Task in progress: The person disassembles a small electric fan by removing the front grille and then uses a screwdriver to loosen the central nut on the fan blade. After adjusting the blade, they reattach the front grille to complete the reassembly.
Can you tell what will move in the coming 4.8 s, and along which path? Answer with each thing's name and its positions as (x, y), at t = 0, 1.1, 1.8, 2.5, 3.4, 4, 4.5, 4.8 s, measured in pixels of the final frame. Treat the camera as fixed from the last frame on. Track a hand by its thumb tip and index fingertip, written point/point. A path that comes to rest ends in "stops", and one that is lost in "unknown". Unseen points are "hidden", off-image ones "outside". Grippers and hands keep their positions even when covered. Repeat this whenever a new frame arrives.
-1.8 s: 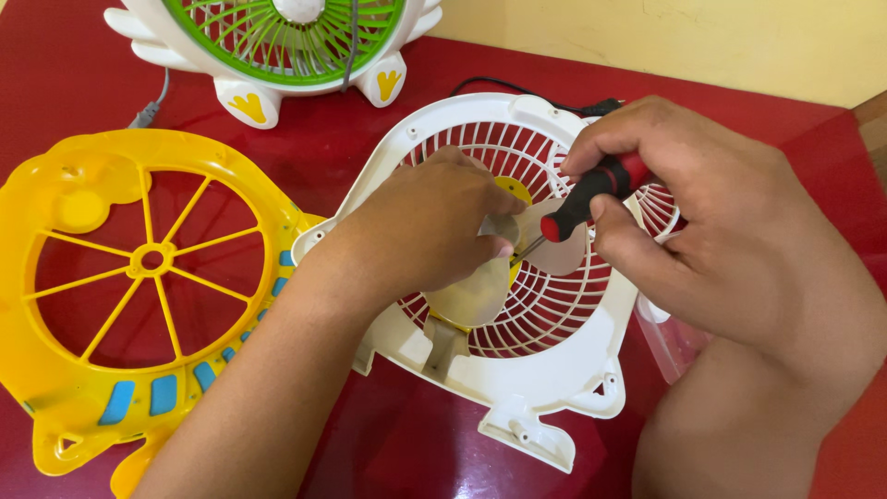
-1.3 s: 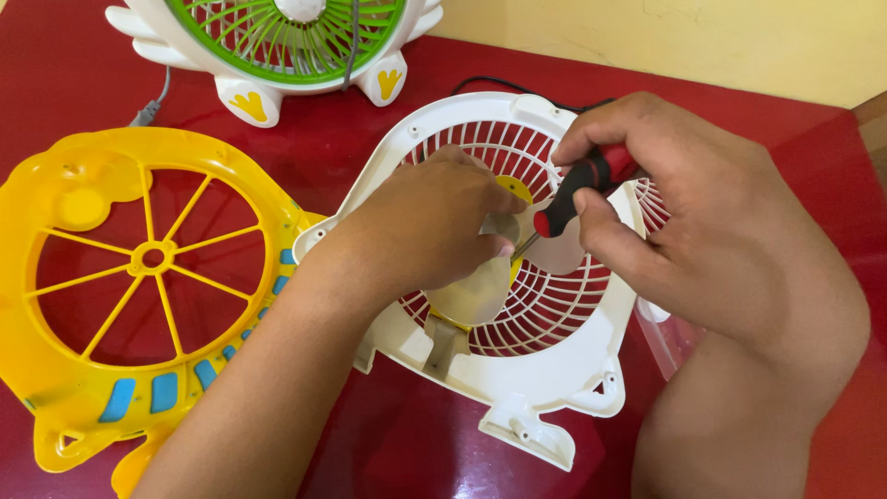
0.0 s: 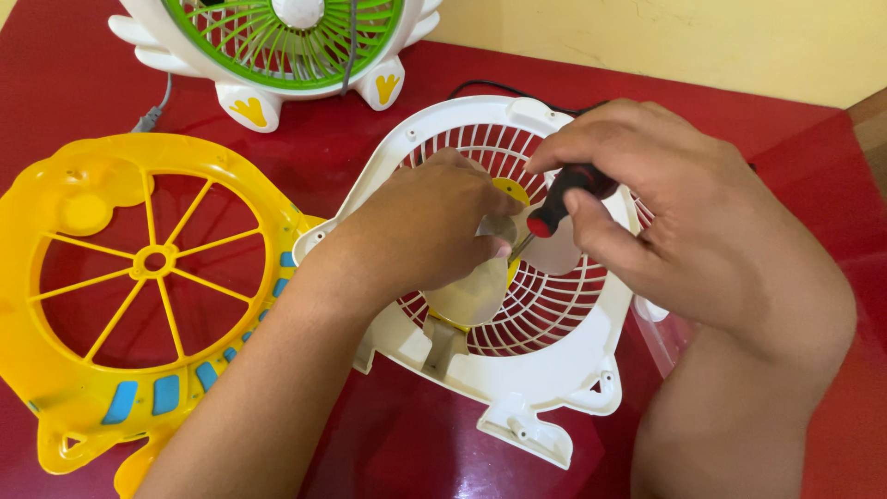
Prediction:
red and black screwdriver: (561, 202) (553, 204) (555, 197) (563, 201) (581, 202) (609, 191) (609, 187) (621, 187)
right hand: (568, 201)/(545, 147) (536, 198)/(533, 139) (559, 205)/(537, 124) (571, 216)/(556, 171) (603, 217)/(586, 172) (645, 187)/(629, 148) (645, 183)/(633, 146) (655, 183)/(652, 140)

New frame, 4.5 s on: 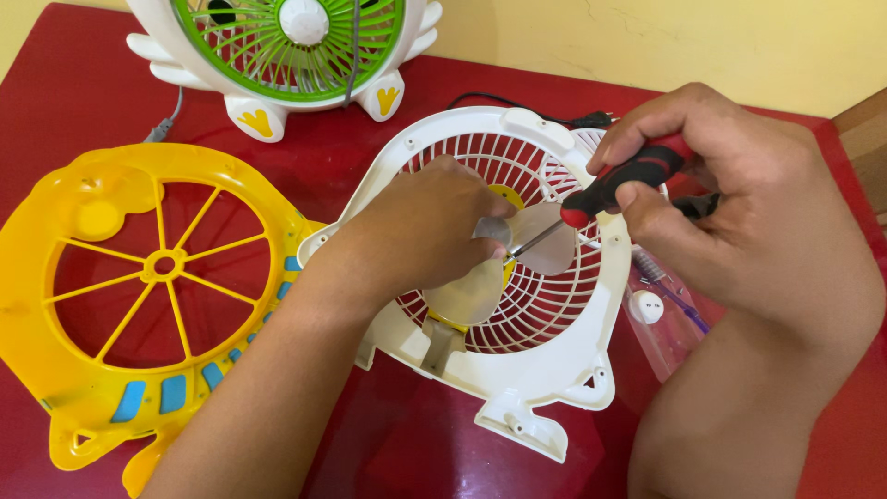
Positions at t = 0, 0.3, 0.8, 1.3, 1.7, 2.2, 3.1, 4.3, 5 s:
red and black screwdriver: (601, 191) (613, 191) (676, 155) (710, 117) (823, 94) (713, 130) (527, 134) (496, 173) (511, 218)
white fan housing with rear grille: (484, 263) (484, 263) (484, 263) (484, 263) (484, 263) (484, 263) (484, 263) (469, 244) (436, 241)
translucent three-blade propeller: (492, 234) (492, 234) (492, 234) (492, 234) (492, 234) (492, 234) (492, 234) (492, 234) (448, 230)
small metal screw: (510, 256) (509, 256) (533, 215) (522, 168) (542, 159) (504, 157) hidden hidden hidden
left hand: (497, 254)/(509, 223) (495, 252)/(507, 224) (484, 244)/(499, 208) (540, 188)/(539, 166) (558, 177)/(565, 89) (507, 176)/(500, 152) (291, 203)/(291, 195) (357, 258)/(349, 172) (368, 357)/(367, 274)
right hand: (636, 187)/(623, 152) (645, 187)/(640, 146) (720, 143)/(740, 96) (771, 115)/(810, 97) outside (751, 115)/(819, 46) (535, 97)/(547, 78) (496, 162)/(521, 118) (512, 238)/(523, 162)

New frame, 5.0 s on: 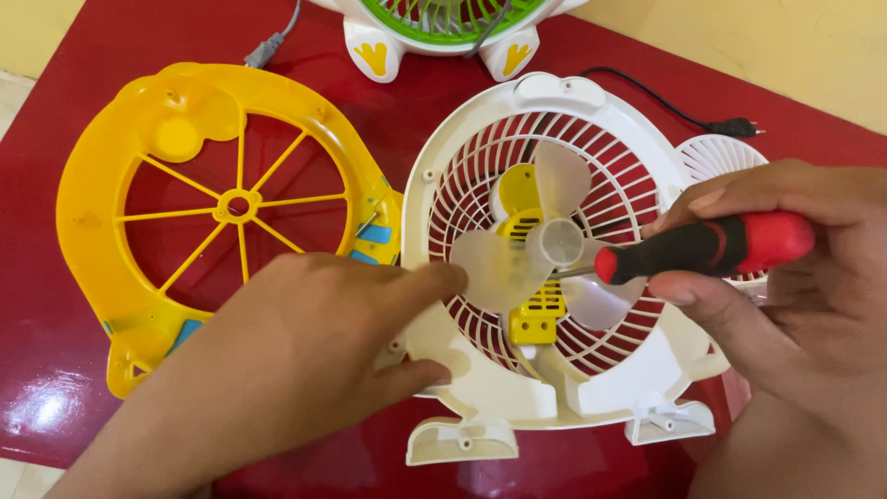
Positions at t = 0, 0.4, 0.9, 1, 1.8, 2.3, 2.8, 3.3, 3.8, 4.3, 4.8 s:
red and black screwdriver: (663, 256) (647, 264) (614, 277) (607, 270) (562, 228) (572, 220) (554, 247) (560, 263) (554, 264) (555, 241) (575, 229)
white fan housing with rear grille: (550, 256) (556, 250) (553, 239) (554, 240) (536, 275) stops
left hand: (450, 374)/(461, 276) (503, 381)/(497, 343) (500, 361)/(510, 303) (497, 356)/(512, 301) (493, 441)/(487, 348) (491, 443)/(501, 347) (494, 445)/(498, 341) (494, 448)/(501, 340) (494, 447)/(501, 341) (495, 452)/(512, 341) (491, 445)/(503, 344)
right hand: (654, 279)/(705, 193) (640, 302)/(697, 208) (602, 313)/(638, 238) (592, 307)/(624, 233) (537, 259)/(580, 211) (537, 249)/(573, 205) (538, 288)/(517, 243) (544, 307)/(519, 266) (543, 307)/(515, 257) (524, 283)/(539, 243) (540, 266)/(560, 202)

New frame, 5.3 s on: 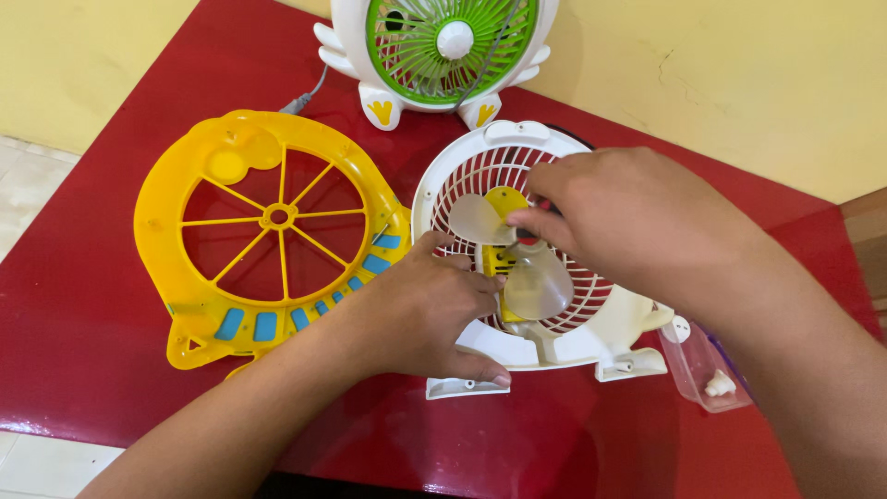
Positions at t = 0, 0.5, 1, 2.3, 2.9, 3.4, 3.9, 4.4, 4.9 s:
red and black screwdriver: (535, 229) (535, 240) (536, 225) (541, 227) (540, 225) (548, 217) (538, 223) (541, 214) (540, 211)
right hand: (544, 235)/(564, 212) (536, 262)/(505, 236) (524, 242)/(539, 203) (528, 246)/(518, 198) (526, 247)/(496, 192) (519, 241)/(524, 187) (530, 235)/(528, 185) (541, 230)/(541, 168) (554, 212)/(543, 170)

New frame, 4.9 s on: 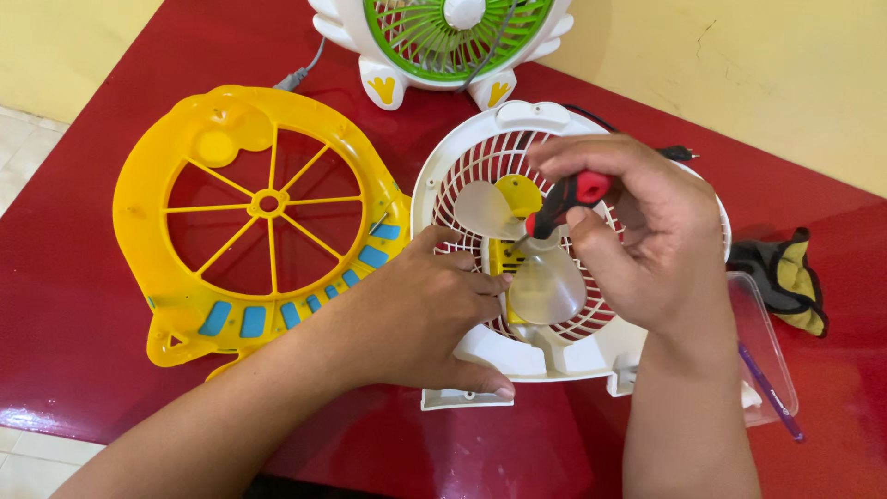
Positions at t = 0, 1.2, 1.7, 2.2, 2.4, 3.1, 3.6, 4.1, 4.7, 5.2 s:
red and black screwdriver: (552, 212) (545, 236) (544, 235) (553, 208) (545, 227) (543, 234) (555, 221) (557, 216) (545, 224) (550, 221)
right hand: (569, 214)/(557, 164) (543, 265)/(554, 226) (539, 256)/(524, 206) (523, 237)/(534, 181) (546, 258)/(521, 196) (532, 268)/(515, 215) (574, 228)/(578, 195) (544, 251)/(547, 195) (544, 253)/(532, 214) (551, 230)/(550, 199)

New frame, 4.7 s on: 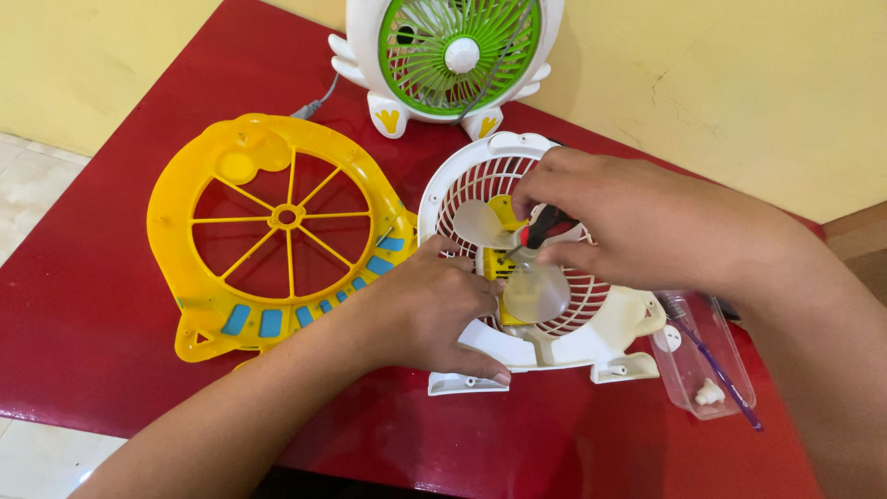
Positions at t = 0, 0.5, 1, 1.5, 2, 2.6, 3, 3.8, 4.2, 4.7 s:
right hand: (543, 248)/(532, 218) (549, 229)/(547, 206) (541, 239)/(533, 200) (540, 219)/(543, 188) (543, 229)/(543, 190) (550, 234)/(547, 200) (541, 236)/(532, 200) (545, 235)/(537, 193) (548, 234)/(562, 209) (554, 231)/(545, 192)

